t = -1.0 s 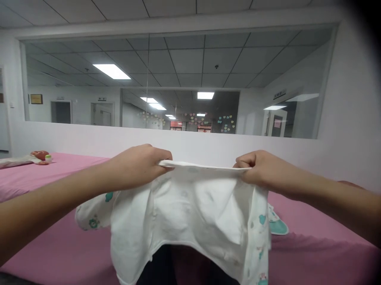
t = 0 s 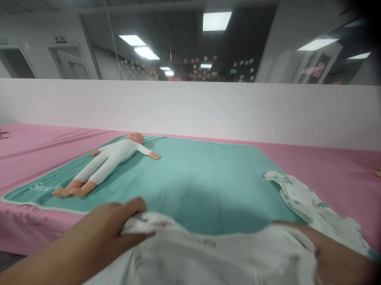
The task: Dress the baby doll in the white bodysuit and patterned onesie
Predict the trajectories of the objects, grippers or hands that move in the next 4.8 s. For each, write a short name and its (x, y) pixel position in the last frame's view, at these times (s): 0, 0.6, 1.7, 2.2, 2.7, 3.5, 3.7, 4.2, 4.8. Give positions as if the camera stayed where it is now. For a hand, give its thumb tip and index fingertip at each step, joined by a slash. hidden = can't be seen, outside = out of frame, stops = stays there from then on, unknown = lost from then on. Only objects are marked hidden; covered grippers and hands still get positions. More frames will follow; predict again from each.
white patterned baby top: (205, 212) (203, 177) (205, 174) (207, 174) (204, 183) stops

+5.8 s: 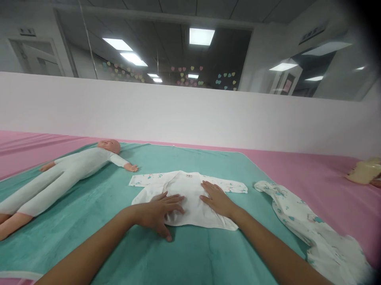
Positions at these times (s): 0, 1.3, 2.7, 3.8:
left hand: (171, 238)/(185, 212) (184, 231)/(193, 225) (198, 238)/(200, 237) (188, 243)/(194, 243)
right hand: (202, 196)/(201, 184) (239, 178)/(238, 176) (230, 193)/(233, 199) (238, 226)/(233, 218)

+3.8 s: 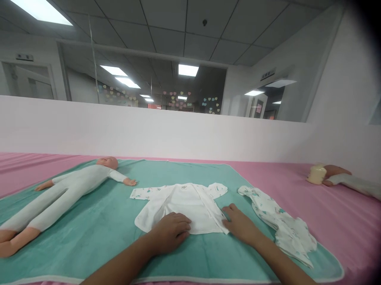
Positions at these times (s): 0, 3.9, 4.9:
white patterned baby top: (185, 205) (166, 224) (175, 211)
baby doll in white bodysuit: (80, 182) (188, 199) (203, 188)
left hand: (187, 234)/(192, 235) (166, 194)/(167, 191) (159, 179)/(158, 184)
right hand: (224, 219)/(221, 215) (200, 185)/(193, 194) (212, 181)/(208, 183)

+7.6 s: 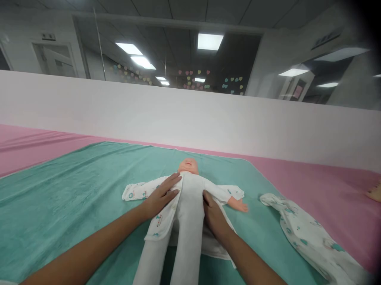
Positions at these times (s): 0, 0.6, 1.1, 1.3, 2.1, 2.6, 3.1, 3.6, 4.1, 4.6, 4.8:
white patterned baby top: (166, 215) (169, 216) (206, 226) (208, 219) (208, 219) (214, 220) (221, 221) (197, 200) (196, 194) (197, 200) (197, 203)
baby doll in white bodysuit: (188, 202) (193, 209) (189, 208) (187, 208) (185, 208) (177, 206) (187, 210) (187, 206) (193, 207) stops
left hand: (178, 192)/(182, 178) (221, 203)/(228, 199) (226, 194)/(228, 192) (220, 189)/(222, 188) (219, 186)/(217, 186) (210, 193)/(209, 193) (226, 190)/(227, 187) (198, 177)/(197, 175) (187, 171)/(187, 172) (183, 171)/(186, 175) (194, 171)/(197, 174)
right hand: (201, 198)/(197, 194) (205, 210)/(198, 200) (215, 202)/(210, 191) (226, 201)/(221, 195) (220, 198)/(221, 201) unknown

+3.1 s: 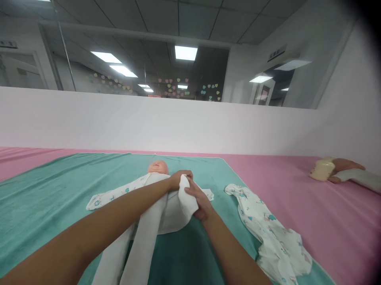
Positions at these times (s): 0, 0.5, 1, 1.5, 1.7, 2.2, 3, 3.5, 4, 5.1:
white patterned baby top: (176, 210) (160, 197) (158, 191) (158, 196) (159, 198) (154, 205) (147, 197) (161, 185) (157, 182) (157, 183)
baby doll in white bodysuit: (149, 206) (145, 202) (151, 201) (151, 201) (151, 201) (150, 203) (147, 197) (162, 185) (157, 183) (157, 184)
left hand: (188, 184)/(191, 182) (161, 175)/(160, 174) (153, 172)/(153, 172) (150, 172)/(153, 175) (159, 171)/(163, 174) (169, 174)/(167, 181) (129, 190)/(132, 194) (155, 181)/(154, 176) unknown
right hand: (186, 187)/(183, 178) (160, 248)/(137, 222) (157, 211)/(162, 202) (136, 243)/(130, 239) (133, 248)/(128, 242) (170, 198)/(172, 206) (165, 193)/(168, 191) (178, 180)/(182, 173) (171, 183)/(178, 174) (171, 187)/(176, 176)

